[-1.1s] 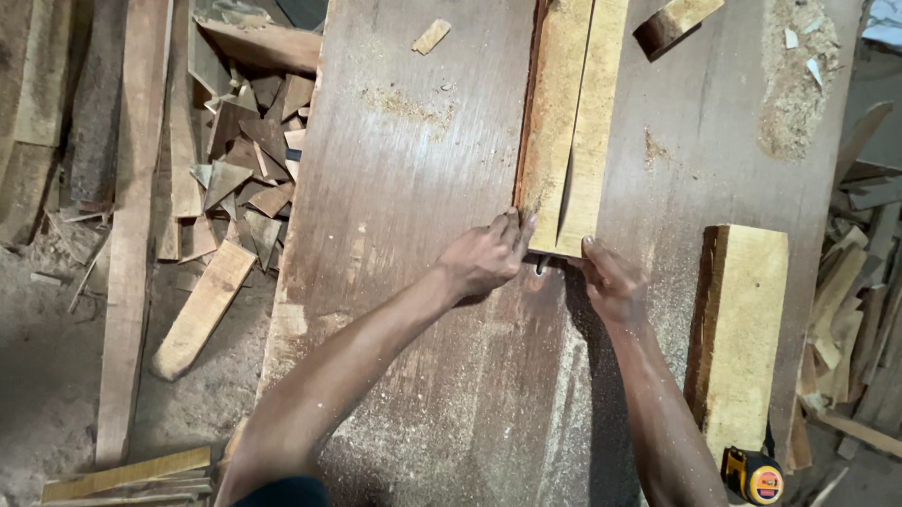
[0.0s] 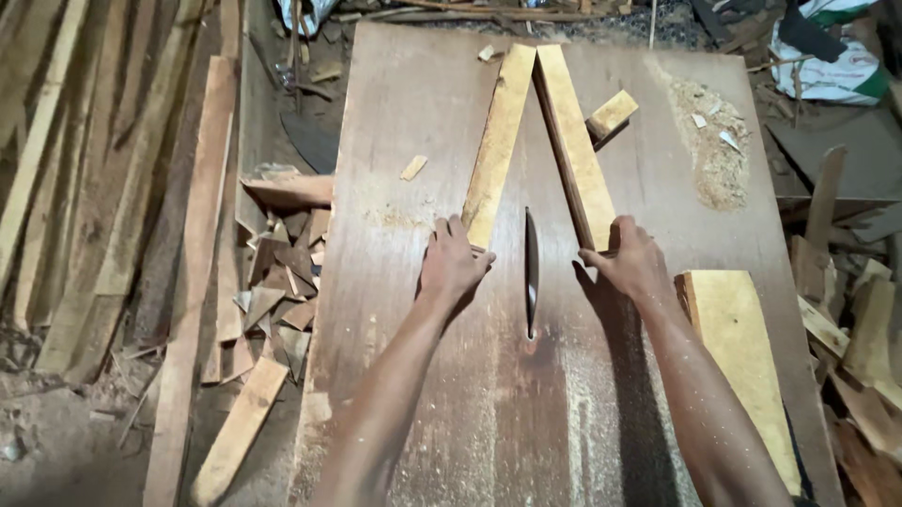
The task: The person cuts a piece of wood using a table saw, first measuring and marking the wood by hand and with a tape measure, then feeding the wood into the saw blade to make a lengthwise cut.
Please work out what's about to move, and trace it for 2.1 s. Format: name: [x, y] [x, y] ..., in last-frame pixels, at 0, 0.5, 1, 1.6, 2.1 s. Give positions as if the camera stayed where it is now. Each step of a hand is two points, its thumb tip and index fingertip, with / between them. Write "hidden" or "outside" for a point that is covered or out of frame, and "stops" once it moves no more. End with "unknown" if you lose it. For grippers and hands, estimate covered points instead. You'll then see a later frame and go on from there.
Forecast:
pale wood strip with bark edge: [499, 146] [500, 142] [493, 168] [413, 472] outside
pale straight-edged wood strip: [574, 148] [577, 147] [599, 198] outside outside
left hand: [492, 262]/[454, 219] [491, 246]/[457, 230] [486, 275]/[454, 263] outside outside
right hand: [584, 251]/[620, 221] [584, 249]/[613, 232] [608, 305]/[634, 297] outside outside

